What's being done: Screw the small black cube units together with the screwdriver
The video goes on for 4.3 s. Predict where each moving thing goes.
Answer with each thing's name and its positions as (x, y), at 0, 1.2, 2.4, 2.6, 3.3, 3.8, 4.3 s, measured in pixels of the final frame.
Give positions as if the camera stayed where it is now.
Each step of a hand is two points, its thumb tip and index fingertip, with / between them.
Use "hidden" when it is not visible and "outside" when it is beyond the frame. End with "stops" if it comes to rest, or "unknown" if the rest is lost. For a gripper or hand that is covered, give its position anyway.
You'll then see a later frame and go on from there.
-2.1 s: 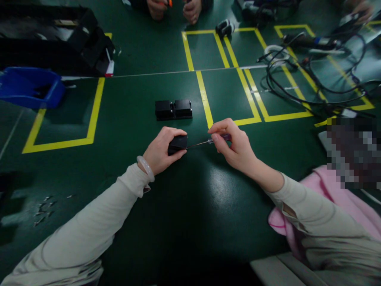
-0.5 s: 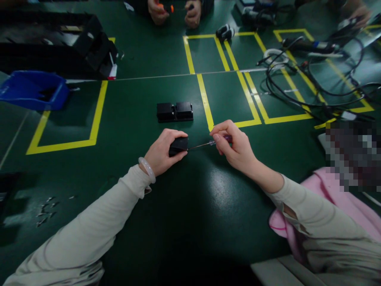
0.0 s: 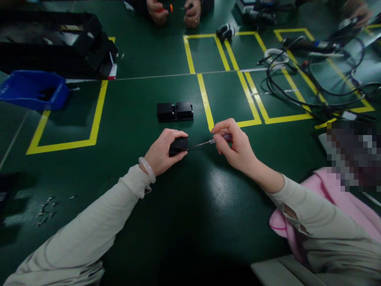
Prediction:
right hand: (213, 137)/(213, 134) (213, 138)/(213, 137) (211, 142)/(212, 141) (210, 141)/(213, 143) (213, 142)/(212, 140) stops

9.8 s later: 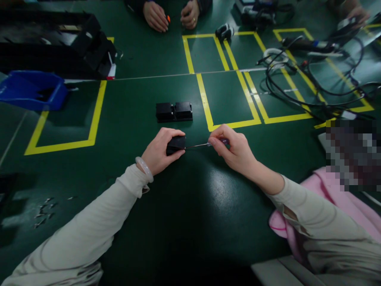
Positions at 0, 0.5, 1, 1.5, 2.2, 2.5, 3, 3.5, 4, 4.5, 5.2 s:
right hand: (209, 141)/(211, 143) (210, 141)/(210, 136) (208, 142)/(211, 142) (211, 138)/(211, 138) (211, 139)/(211, 139) (210, 139)/(212, 141) (209, 141)/(211, 140) (209, 144)/(208, 142) (209, 140)/(212, 142) (211, 142)/(210, 135) (210, 140)/(210, 137)

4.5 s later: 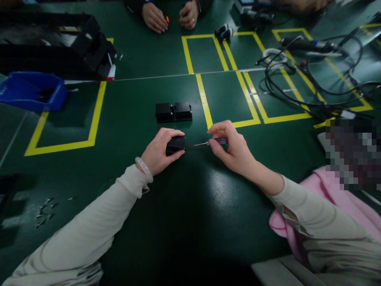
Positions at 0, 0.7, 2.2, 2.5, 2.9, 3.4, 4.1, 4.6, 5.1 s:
small black cube unit: (176, 144) (175, 144) (181, 146) (182, 146) (184, 148) (185, 149) (182, 147) (178, 144) (178, 144)
left hand: (182, 150)/(184, 136) (183, 150)/(183, 136) (186, 152)/(189, 137) (187, 154)/(186, 133) (189, 155)/(188, 142) (191, 156)/(188, 143) (189, 152)/(188, 135) (184, 150)/(188, 136) (187, 148)/(187, 136)
right hand: (211, 142)/(209, 135) (210, 140)/(210, 137) (211, 138)/(214, 139) (212, 138)/(213, 139) (212, 138)/(214, 138) (213, 138)/(214, 138) (214, 137)/(213, 135) (210, 139)/(215, 141) (212, 135)/(214, 137)

